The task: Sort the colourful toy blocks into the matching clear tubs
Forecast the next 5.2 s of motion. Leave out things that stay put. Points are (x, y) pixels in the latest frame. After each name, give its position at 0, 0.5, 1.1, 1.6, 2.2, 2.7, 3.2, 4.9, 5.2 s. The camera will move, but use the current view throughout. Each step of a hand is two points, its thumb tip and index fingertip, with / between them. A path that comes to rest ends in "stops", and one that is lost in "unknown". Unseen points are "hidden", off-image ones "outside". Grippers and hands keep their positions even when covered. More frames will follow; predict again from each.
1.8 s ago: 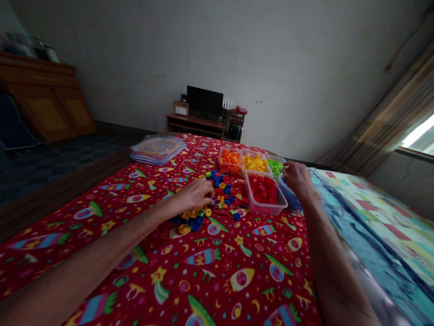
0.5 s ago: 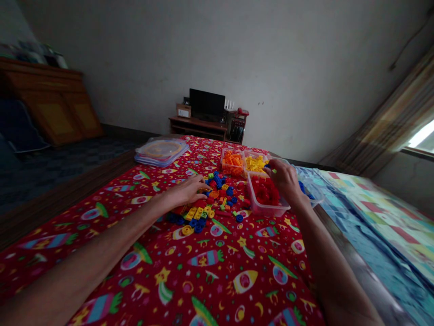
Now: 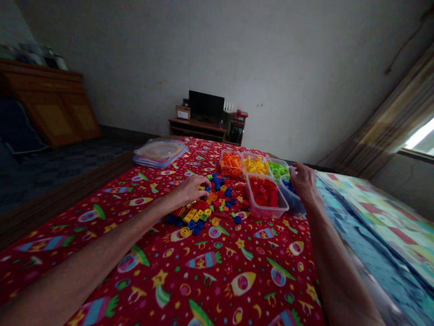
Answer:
blue toy block: (207, 189) (223, 182) (235, 177) (298, 173) hidden hidden hidden hidden hidden
blue toy block: hidden hidden hidden hidden (221, 188) (253, 169) (302, 172) hidden hidden
blue toy block: hidden hidden hidden hidden hidden hidden hidden (293, 168) (307, 173)
left hand: (209, 192)/(210, 189) (223, 185)/(223, 188) (216, 185)/(214, 189) (202, 198)/(203, 197) (219, 190)/(219, 188) (207, 188)/(208, 190) unknown
right hand: (292, 169)/(291, 166) (229, 189)/(225, 189) (239, 182)/(238, 184) (299, 176)/(298, 178) (228, 193)/(228, 194) (256, 173)/(256, 178) (301, 173)/(301, 175) (293, 170)/(291, 165) (306, 175)/(306, 172)

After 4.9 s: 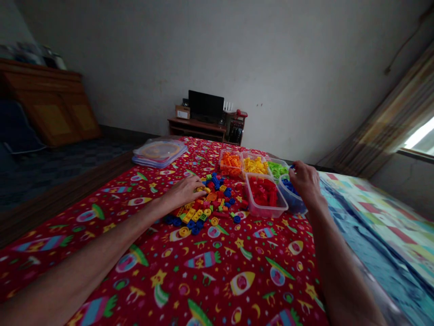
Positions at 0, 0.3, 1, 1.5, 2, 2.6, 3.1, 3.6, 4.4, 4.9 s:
blue toy block: (292, 168) (306, 173) hidden hidden hidden hidden hidden hidden hidden hidden
blue toy block: hidden hidden (218, 188) (248, 174) (304, 174) hidden hidden hidden hidden hidden
left hand: (204, 192)/(204, 191) (203, 195)/(202, 192) (218, 191)/(214, 193) (211, 190)/(210, 192) (204, 205)/(205, 205) (224, 192)/(222, 197) (194, 202)/(200, 198) (199, 202)/(201, 198) (186, 191)/(187, 191) (193, 188)/(187, 194)
right hand: (292, 170)/(290, 165) (305, 175)/(305, 172) (236, 188)/(233, 189) (250, 178)/(249, 179) (304, 175)/(304, 175) (225, 198)/(224, 190) (259, 183)/(258, 186) (252, 185)/(250, 189) (245, 177)/(246, 180) (254, 169)/(253, 175)

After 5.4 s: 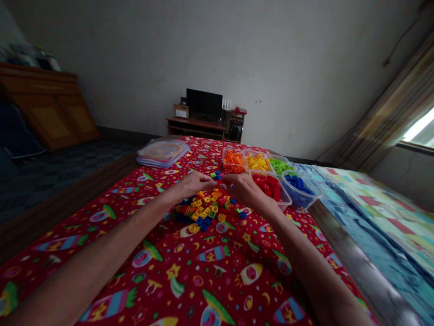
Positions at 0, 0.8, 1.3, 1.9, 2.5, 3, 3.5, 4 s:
orange toy block: hidden hidden hidden hidden hidden (219, 188) (231, 174) hidden
left hand: (219, 185)/(212, 192) (218, 200)/(219, 200) (218, 186)/(219, 189) (208, 180)/(208, 183) (204, 180)/(207, 177) (205, 190)/(203, 191) (207, 195)/(206, 195) (204, 187)/(203, 193)
right hand: (223, 186)/(224, 190) (254, 171)/(253, 172) (223, 191)/(220, 191) (247, 175)/(245, 176) (224, 191)/(224, 196) (224, 189)/(223, 195) (236, 171)/(233, 176) (228, 172)/(227, 179)

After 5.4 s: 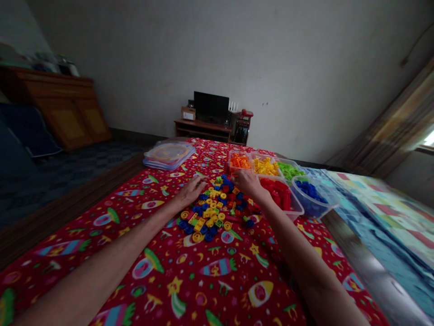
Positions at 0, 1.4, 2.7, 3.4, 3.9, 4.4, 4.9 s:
blue toy block: hidden hidden hidden hidden (234, 180) (293, 158) hidden
left hand: (206, 183)/(208, 179) (215, 243)/(216, 200) (239, 214)/(245, 209) (216, 186)/(221, 183) (212, 187)/(219, 179) (216, 185)/(218, 188) (214, 185)/(218, 188)
right hand: (233, 177)/(234, 179) (239, 176)/(235, 178) (249, 176)/(245, 178) (237, 190)/(234, 189) (238, 185)/(234, 183) (289, 160)/(290, 159) (281, 167)/(277, 166)

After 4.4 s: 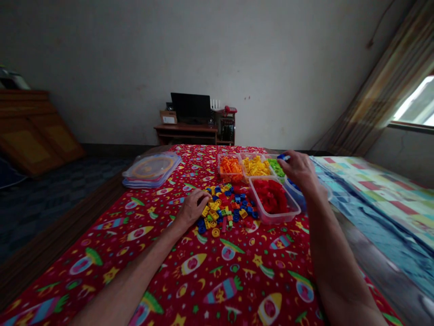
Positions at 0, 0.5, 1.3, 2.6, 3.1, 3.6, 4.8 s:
left hand: (209, 197)/(211, 200) (206, 198)/(211, 200) (206, 198)/(212, 199) (206, 198)/(212, 199) (206, 198)/(212, 198) (206, 198)/(212, 198) (219, 199)/(224, 199)
right hand: (279, 160)/(279, 158) (272, 169)/(269, 167) (246, 183)/(244, 186) (237, 200)/(231, 199) (227, 194)/(225, 194) (258, 170)/(257, 174) (239, 201)/(235, 200)

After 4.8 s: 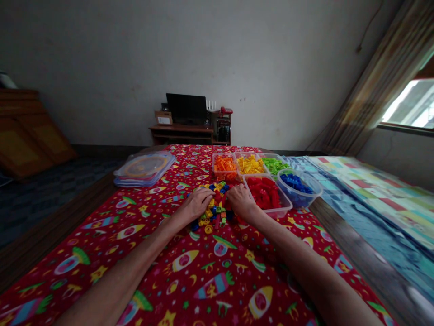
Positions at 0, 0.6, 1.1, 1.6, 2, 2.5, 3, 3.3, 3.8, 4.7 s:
blue toy block: hidden hidden (215, 189) (274, 155) hidden hidden hidden hidden hidden hidden
left hand: (212, 197)/(217, 197) (203, 202)/(207, 198) (214, 191)/(213, 191) (206, 202)/(210, 200) (206, 203)/(208, 201) (203, 199)/(208, 192) (204, 200)/(208, 195) (205, 200)/(209, 196) (218, 194)/(211, 181) (212, 210)/(215, 209)
right hand: (232, 198)/(228, 197) (234, 199)/(232, 202) (215, 197)/(207, 188) (272, 156)/(268, 151) (284, 163)/(281, 162) (232, 202)/(229, 202) (234, 200)/(233, 202) (234, 204)/(228, 205) (218, 199)/(215, 201) (293, 170)/(292, 169)

